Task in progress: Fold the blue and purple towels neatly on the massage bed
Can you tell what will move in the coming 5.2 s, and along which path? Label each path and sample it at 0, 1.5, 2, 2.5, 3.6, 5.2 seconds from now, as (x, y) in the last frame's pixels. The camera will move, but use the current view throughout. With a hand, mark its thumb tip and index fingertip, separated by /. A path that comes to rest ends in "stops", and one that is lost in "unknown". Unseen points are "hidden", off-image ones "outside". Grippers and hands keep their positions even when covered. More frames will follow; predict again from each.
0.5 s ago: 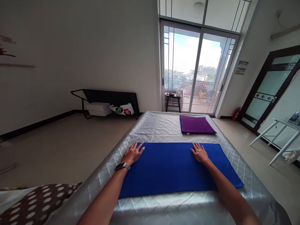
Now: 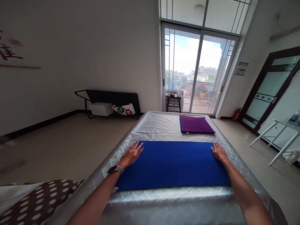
left hand: (141, 149)/(141, 144) (139, 168)/(139, 157) (138, 167)/(138, 157) (144, 152)/(139, 152) (145, 147)/(142, 142) (212, 164)/(211, 163)
right hand: (211, 146)/(214, 142) (210, 161)/(213, 156) (179, 164)/(183, 155) (218, 164)/(219, 160) (213, 146)/(215, 142) (212, 137)/(210, 137)

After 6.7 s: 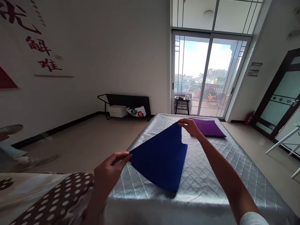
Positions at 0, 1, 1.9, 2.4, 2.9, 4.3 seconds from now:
blue towel: (163, 157) (199, 162) (182, 169) (180, 164) (181, 163) (193, 132)
left hand: (131, 153)/(128, 154) (153, 132)/(149, 131) (156, 172)/(156, 174) (148, 183)/(150, 180) (149, 177)/(151, 175) (160, 113)/(160, 114)
right hand: (177, 123)/(176, 122) (228, 134)/(226, 132) (178, 145)/(175, 142) (210, 187)/(204, 185) (210, 178)/(204, 178) (222, 121)/(221, 121)

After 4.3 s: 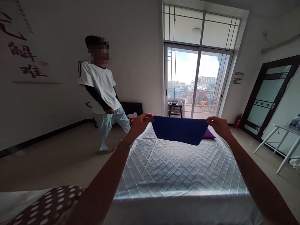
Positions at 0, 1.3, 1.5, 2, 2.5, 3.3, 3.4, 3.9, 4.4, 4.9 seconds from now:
blue towel: (180, 129) (178, 165) stops
left hand: (153, 117)/(153, 118) (145, 187)/(151, 185) (145, 184)/(151, 183) (193, 170)/(194, 162) unknown
right hand: (206, 121)/(206, 122) (204, 182)/(201, 184) (200, 173)/(197, 174) (193, 170)/(193, 162) (191, 170)/(194, 162) (191, 161)/(193, 154) (191, 161)/(193, 154) (190, 159)/(193, 153) (190, 150)/(192, 146) (189, 151)/(192, 146)

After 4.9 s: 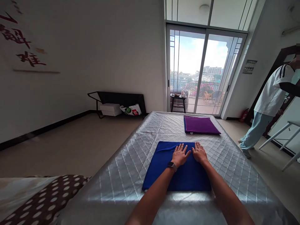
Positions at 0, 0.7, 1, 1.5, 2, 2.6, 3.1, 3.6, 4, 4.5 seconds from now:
left hand: (182, 154)/(182, 149) (171, 143)/(166, 140) (193, 150)/(191, 145) (167, 145)/(164, 141) (167, 146)/(163, 141) (172, 146)/(167, 140) (184, 150)/(184, 144) (165, 147)/(160, 142) (174, 147)/(169, 141) (174, 153)/(172, 148)

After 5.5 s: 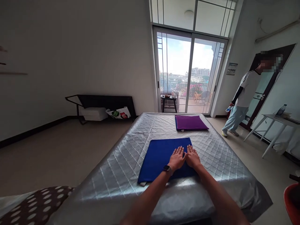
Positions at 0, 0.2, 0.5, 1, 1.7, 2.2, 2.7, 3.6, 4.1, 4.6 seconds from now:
left hand: (187, 154)/(185, 148) (170, 154)/(166, 149) (155, 159)/(150, 153) (174, 158)/(170, 150) (151, 168)/(146, 159) (177, 166)/(173, 157) (155, 172)/(149, 163) (182, 158)/(180, 151) (156, 156)/(150, 151) (156, 155)/(148, 151)
right hand: (185, 152)/(187, 146) (184, 152)/(187, 146) (185, 154)/(188, 147) (186, 162)/(188, 154) (186, 162)/(188, 154) (187, 167)/(190, 158) (186, 167)/(190, 158) (185, 155)/(188, 148) (186, 154)/(189, 148) (183, 143)/(186, 138)

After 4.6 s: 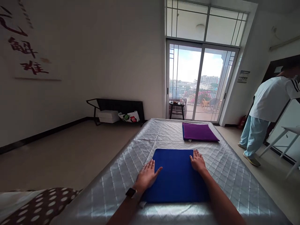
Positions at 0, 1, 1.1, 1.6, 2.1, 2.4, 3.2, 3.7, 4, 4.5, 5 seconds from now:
left hand: (161, 166)/(153, 160) (165, 152)/(160, 148) (165, 152)/(160, 148) (180, 154)/(176, 149) (167, 159)/(161, 153) (165, 159)/(158, 153) (179, 169)/(176, 161) (159, 169)/(154, 161) (164, 168)/(157, 160) (182, 178)/(181, 168) (149, 182)/(153, 172)
right hand: (190, 155)/(194, 149) (191, 155)/(194, 149) (191, 155)/(194, 150) (190, 158)/(193, 151) (190, 157)/(194, 151) (191, 160)/(194, 154) (191, 166)/(195, 158) (192, 173)/(195, 164) (192, 179)/(196, 169) (192, 179)/(195, 169) (196, 185)/(195, 174)

